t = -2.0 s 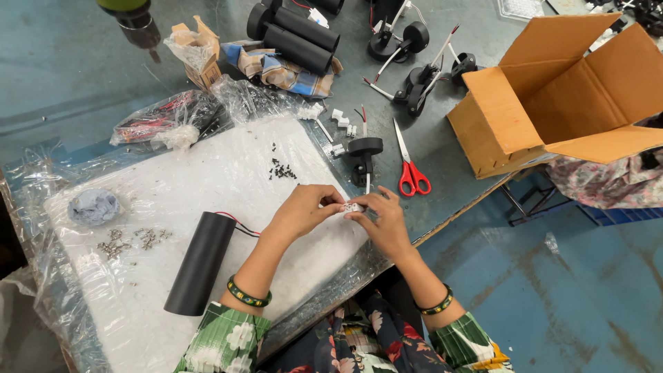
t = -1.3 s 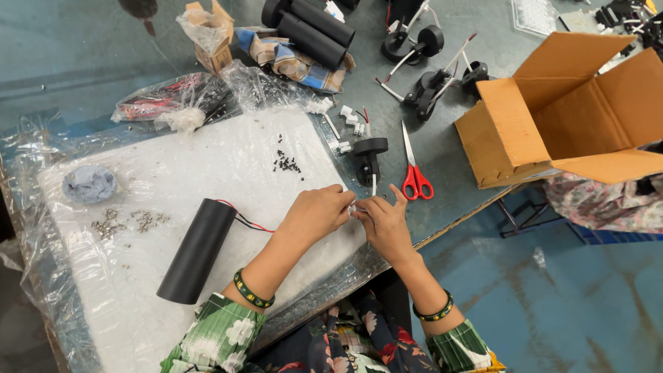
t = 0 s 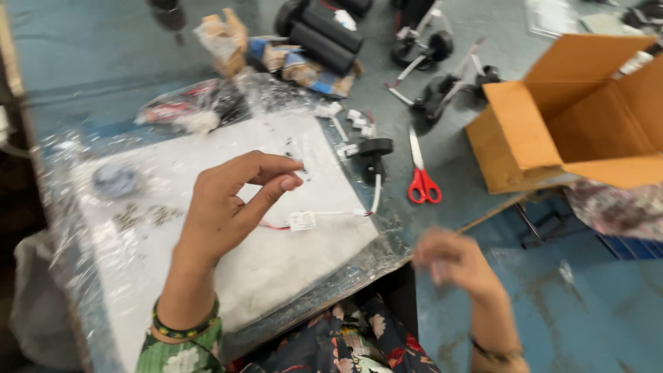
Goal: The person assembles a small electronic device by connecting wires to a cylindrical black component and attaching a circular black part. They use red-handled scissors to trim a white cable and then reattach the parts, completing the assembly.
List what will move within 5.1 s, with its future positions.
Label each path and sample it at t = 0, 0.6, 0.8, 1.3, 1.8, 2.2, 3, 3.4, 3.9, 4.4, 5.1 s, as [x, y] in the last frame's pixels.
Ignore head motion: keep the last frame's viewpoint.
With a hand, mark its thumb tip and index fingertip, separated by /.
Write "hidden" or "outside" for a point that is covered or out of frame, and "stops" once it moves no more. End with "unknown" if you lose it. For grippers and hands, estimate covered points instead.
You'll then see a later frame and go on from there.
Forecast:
black cylindrical housing: [203, 228] [223, 214] [228, 209] [260, 205] [249, 223] [253, 217] [292, 196] [274, 201] [258, 202] [266, 222] [266, 222]
white driver module with wires: [302, 221] [302, 221] [301, 217] [302, 210] [334, 186] [351, 161] [314, 177] [290, 181] [278, 188] [270, 179] [224, 147]
left hand: [286, 184]/[290, 170] [243, 229]/[211, 185] [248, 217]/[221, 174] [277, 220]/[258, 174] [275, 201]/[272, 172] [274, 178]/[276, 175] [276, 163]/[284, 160] [294, 180]/[275, 162] [294, 192]/[276, 171] [273, 189]/[253, 169] [228, 169]/[215, 153]
right hand: [430, 273]/[419, 259] [361, 296]/[350, 289] [339, 228]/[333, 206] [314, 233]/[314, 199] [338, 198]/[342, 174] [355, 174]/[363, 154] [325, 185]/[324, 170] [312, 194]/[309, 183] [307, 207]/[297, 189] [323, 198]/[314, 183] [294, 194]/[287, 185]

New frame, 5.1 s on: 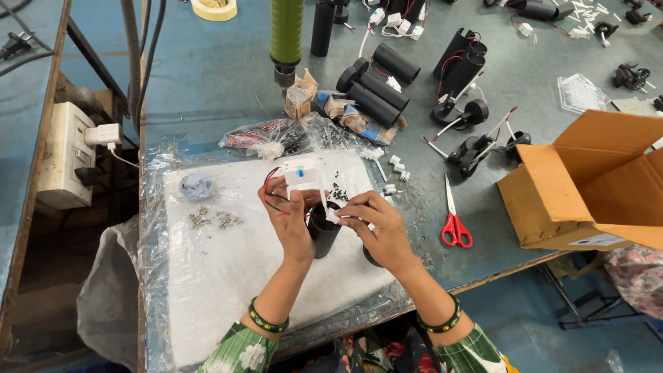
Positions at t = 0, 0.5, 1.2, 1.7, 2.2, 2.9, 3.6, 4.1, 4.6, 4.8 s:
black cylindrical housing: [323, 231] [323, 231] [323, 231] [323, 231] [321, 243] [322, 243] [325, 242] [325, 246] stops
black round base with swivel cap: [373, 255] [373, 255] [372, 239] [403, 223] [365, 214] [353, 219] [377, 219] [375, 210] stops
white driver module with wires: [301, 173] [333, 198] [326, 221] [330, 225] [317, 237] [324, 236] [332, 228] [335, 231] stops
left hand: [296, 192]/[284, 179] [336, 216]/[331, 188] [320, 231]/[329, 212] [325, 232]/[328, 217] [324, 253]/[323, 232] [322, 261]/[323, 240] [326, 238]/[321, 215] [330, 220]/[336, 216] [325, 224]/[330, 221] [324, 232]/[331, 226]
right hand: [345, 221]/[341, 212] [335, 232]/[334, 226] [358, 262]/[368, 227] [408, 247]/[408, 201] [376, 236]/[347, 189] [361, 251]/[339, 191] [383, 247]/[363, 190] [386, 237]/[361, 184] stops

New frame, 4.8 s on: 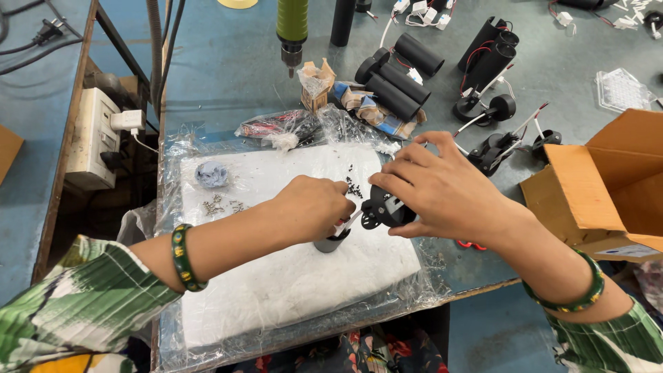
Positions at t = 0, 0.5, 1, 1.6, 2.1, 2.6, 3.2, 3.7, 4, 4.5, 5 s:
black cylindrical housing: [330, 240] [332, 236] [333, 237] [339, 230] [345, 225] [335, 229] [335, 233] [338, 229] [333, 237] [330, 230] [347, 228]
black round base with swivel cap: [387, 206] [383, 202] [383, 203] [379, 202] [384, 200] [390, 205] [388, 199] [386, 200] [385, 193] [389, 191] [393, 193]
left hand: [333, 225]/[339, 219] [342, 220]/[343, 209] [336, 218]/[341, 195] [328, 244]/[352, 204] [333, 232]/[356, 210] [319, 235]/[334, 201] [344, 223]/[343, 211] [337, 232]/[339, 232] [343, 222]/[340, 214] [325, 225]/[338, 217] [343, 256]/[344, 224]
right hand: [393, 235]/[375, 179] [392, 230]/[370, 178] [392, 231]/[368, 180] [380, 232]/[363, 175] [381, 229]/[370, 171] [383, 235]/[376, 176] [381, 230]/[374, 173] [381, 231]/[372, 174] [377, 201]/[380, 170] [384, 167]/[394, 175] [388, 166]/[403, 181]

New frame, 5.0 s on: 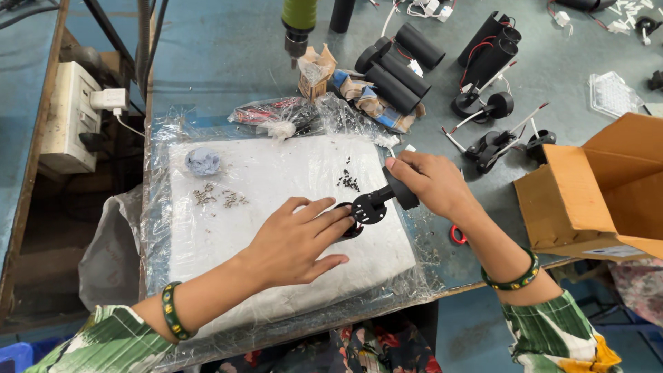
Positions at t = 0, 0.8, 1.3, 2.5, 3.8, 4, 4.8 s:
black cylindrical housing: [347, 225] [332, 219] [333, 219] [335, 226] [330, 235] [336, 233] [327, 242]
black round base with swivel cap: [394, 190] [385, 194] [378, 193] [372, 177] [369, 190] [372, 193] [366, 195]
left hand: [342, 254]/[345, 220] [340, 243]/[338, 225] [337, 237]/[335, 227] [339, 221]/[344, 195] [329, 225]/[345, 203] [326, 227]/[348, 205] [335, 231]/[347, 209]
right hand: [391, 162]/[404, 177] [377, 170]/[386, 176] [389, 160]/[371, 177] [367, 202]/[366, 152] [367, 216]/[350, 161] [370, 221]/[352, 166] [363, 218]/[350, 175]

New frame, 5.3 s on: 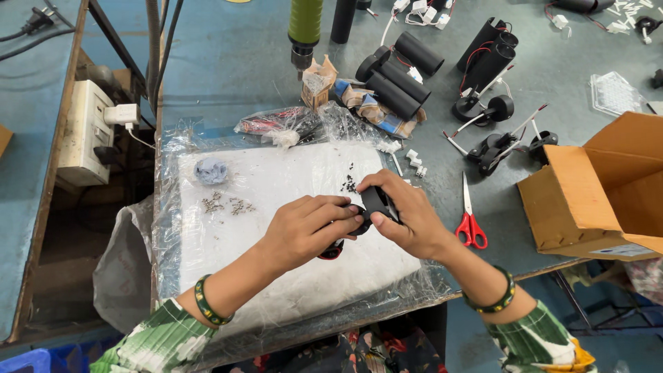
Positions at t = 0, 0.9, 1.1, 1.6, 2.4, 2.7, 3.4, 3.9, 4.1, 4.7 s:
black cylindrical housing: [330, 248] [351, 235] [351, 239] [325, 236] [356, 227] [351, 228] [339, 214] [338, 228] [339, 233] [343, 247]
black round base with swivel cap: [375, 207] [382, 218] [385, 225] [382, 228] [405, 212] [399, 206] [395, 202] [387, 198] [384, 194] [372, 206]
left hand: [348, 231]/[357, 220] [380, 254]/[365, 213] [378, 258]/[364, 219] [343, 274]/[337, 193] [372, 253]/[357, 194] [371, 249]/[346, 207] [345, 239]/[349, 224] [347, 230]/[349, 206] [345, 226]/[354, 206] [341, 224]/[353, 214]
right hand: [369, 217]/[364, 188] [387, 228]/[376, 196] [393, 235]/[380, 203] [383, 246]/[391, 207] [404, 223]/[403, 196] [397, 219]/[390, 187] [392, 215]/[391, 183] [393, 203]/[386, 172] [384, 201]/[376, 167] [368, 221]/[351, 176]

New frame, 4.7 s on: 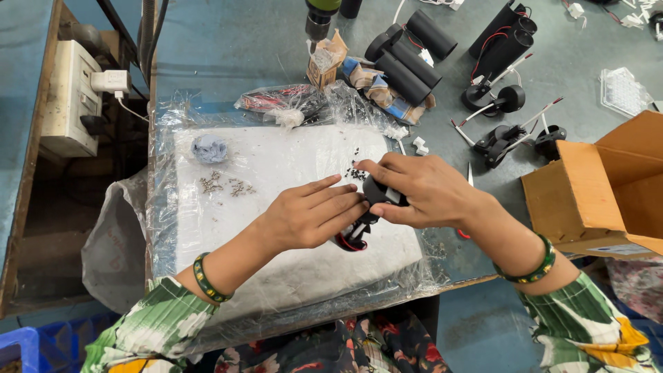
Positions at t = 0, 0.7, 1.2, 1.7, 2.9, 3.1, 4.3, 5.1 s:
black cylindrical housing: [349, 237] [350, 209] [351, 203] [350, 209] [343, 208] [342, 206] [353, 212] [349, 207]
black round base with swivel cap: [380, 196] [393, 189] [385, 183] [382, 182] [380, 183] [380, 185] [381, 189] [382, 195]
left hand: [348, 213]/[362, 204] [343, 242]/[351, 229] [349, 222]/[355, 215] [348, 222]/[360, 219] [333, 233]/[334, 221] [330, 241]/[334, 218] [352, 235]/[345, 212] [356, 230]/[352, 211]
right hand: [375, 211]/[360, 163] [385, 202]/[385, 154] [373, 193]/[376, 148] [367, 191]/[372, 146] [363, 199]/[369, 154] [365, 199]/[369, 154] [370, 194]/[369, 158] [370, 201]/[383, 169]

